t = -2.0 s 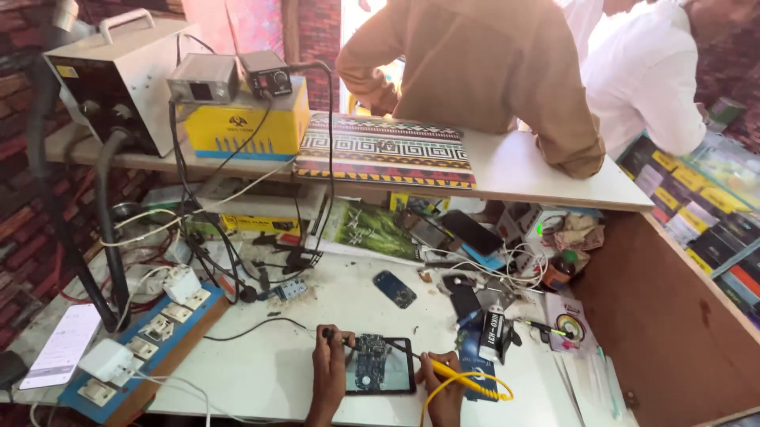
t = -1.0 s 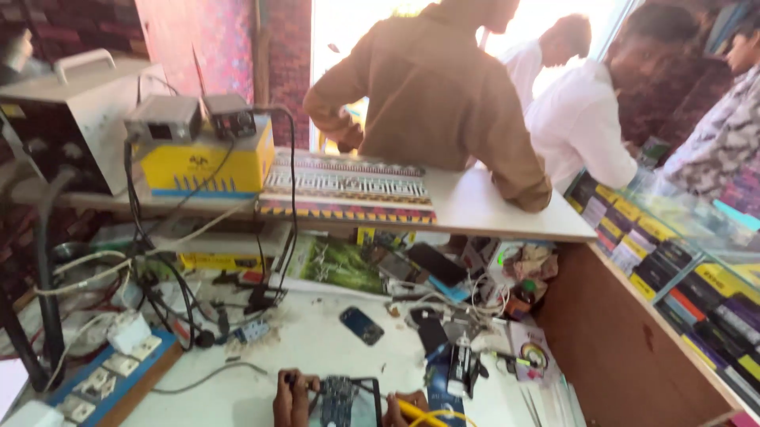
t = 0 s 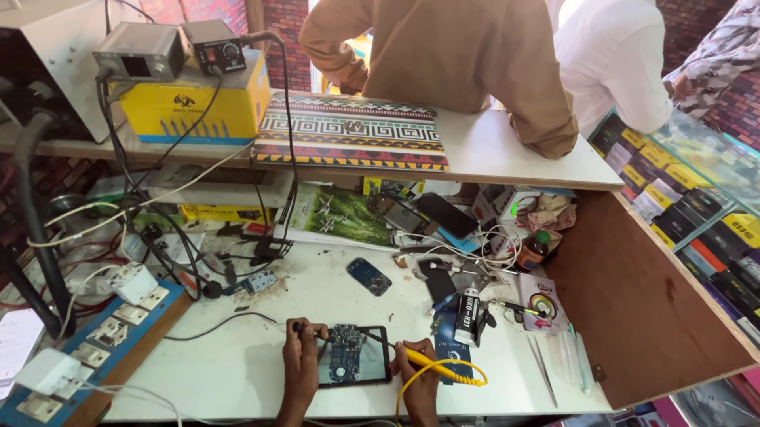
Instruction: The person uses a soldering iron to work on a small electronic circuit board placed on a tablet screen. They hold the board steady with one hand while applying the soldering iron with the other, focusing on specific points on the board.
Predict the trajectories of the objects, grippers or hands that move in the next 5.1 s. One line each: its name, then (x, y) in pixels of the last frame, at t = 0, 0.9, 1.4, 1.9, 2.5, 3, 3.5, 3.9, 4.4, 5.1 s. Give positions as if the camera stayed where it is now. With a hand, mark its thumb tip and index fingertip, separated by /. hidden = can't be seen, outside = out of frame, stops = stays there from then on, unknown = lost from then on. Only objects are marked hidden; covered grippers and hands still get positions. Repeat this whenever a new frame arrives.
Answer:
left hand: (307, 323)/(313, 328) (308, 325)/(313, 329) (308, 325)/(313, 328) (308, 327)/(314, 330) (307, 327)/(313, 330) (308, 327)/(315, 330) (299, 335)/(310, 335) outside outside outside
right hand: (398, 344)/(402, 349) (401, 342)/(404, 347) (414, 341)/(413, 346) stops

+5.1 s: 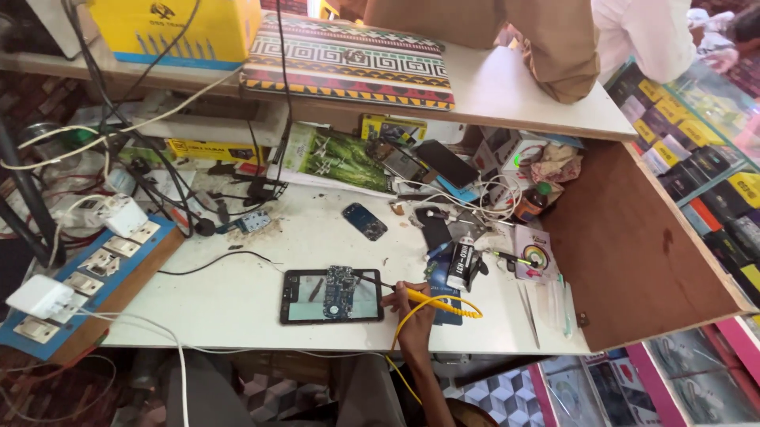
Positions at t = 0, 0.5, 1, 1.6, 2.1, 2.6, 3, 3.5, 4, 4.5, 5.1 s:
yellow soldering iron: (416, 295) (417, 295) (426, 295) (419, 296) (416, 296) (416, 296) (416, 295) (428, 286) (430, 296) (424, 291) (423, 293)
small black and green screwdriver: hidden hidden (362, 338) (304, 277) (303, 283) stops
left hand: (337, 377)/(364, 386) (365, 362)/(388, 381) (352, 325)/(373, 345) (296, 271)/(308, 276) (298, 274)/(311, 283) (300, 272)/(311, 279) (297, 265)/(310, 274) (299, 271)/(309, 277) (303, 274)/(294, 255) stops
right hand: (401, 283)/(402, 288) (405, 283)/(404, 289) (415, 285)/(413, 289) (405, 285)/(405, 290) (402, 284)/(403, 290) (400, 283)/(401, 288) (400, 283)/(401, 287) (418, 278)/(417, 276) (422, 285)/(416, 288) (412, 282)/(414, 279) (410, 282)/(409, 284)

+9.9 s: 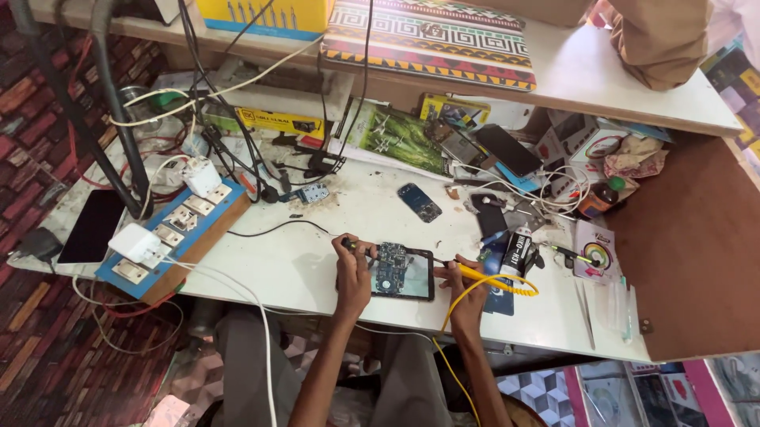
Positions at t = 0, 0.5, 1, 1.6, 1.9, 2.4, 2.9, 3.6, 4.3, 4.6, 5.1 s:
yellow soldering iron: (468, 272) (468, 272) (483, 275) (479, 272) (483, 270) (476, 271) (485, 275) stops
right hand: (453, 262)/(455, 258) (455, 265)/(456, 258) (474, 267)/(470, 261) (468, 264)/(469, 258) (475, 264)/(475, 256) (465, 266)/(466, 266) (473, 263)/(468, 266) (465, 264)/(463, 266) (475, 263)/(465, 267) (472, 259)/(468, 261) (468, 265)/(468, 267)

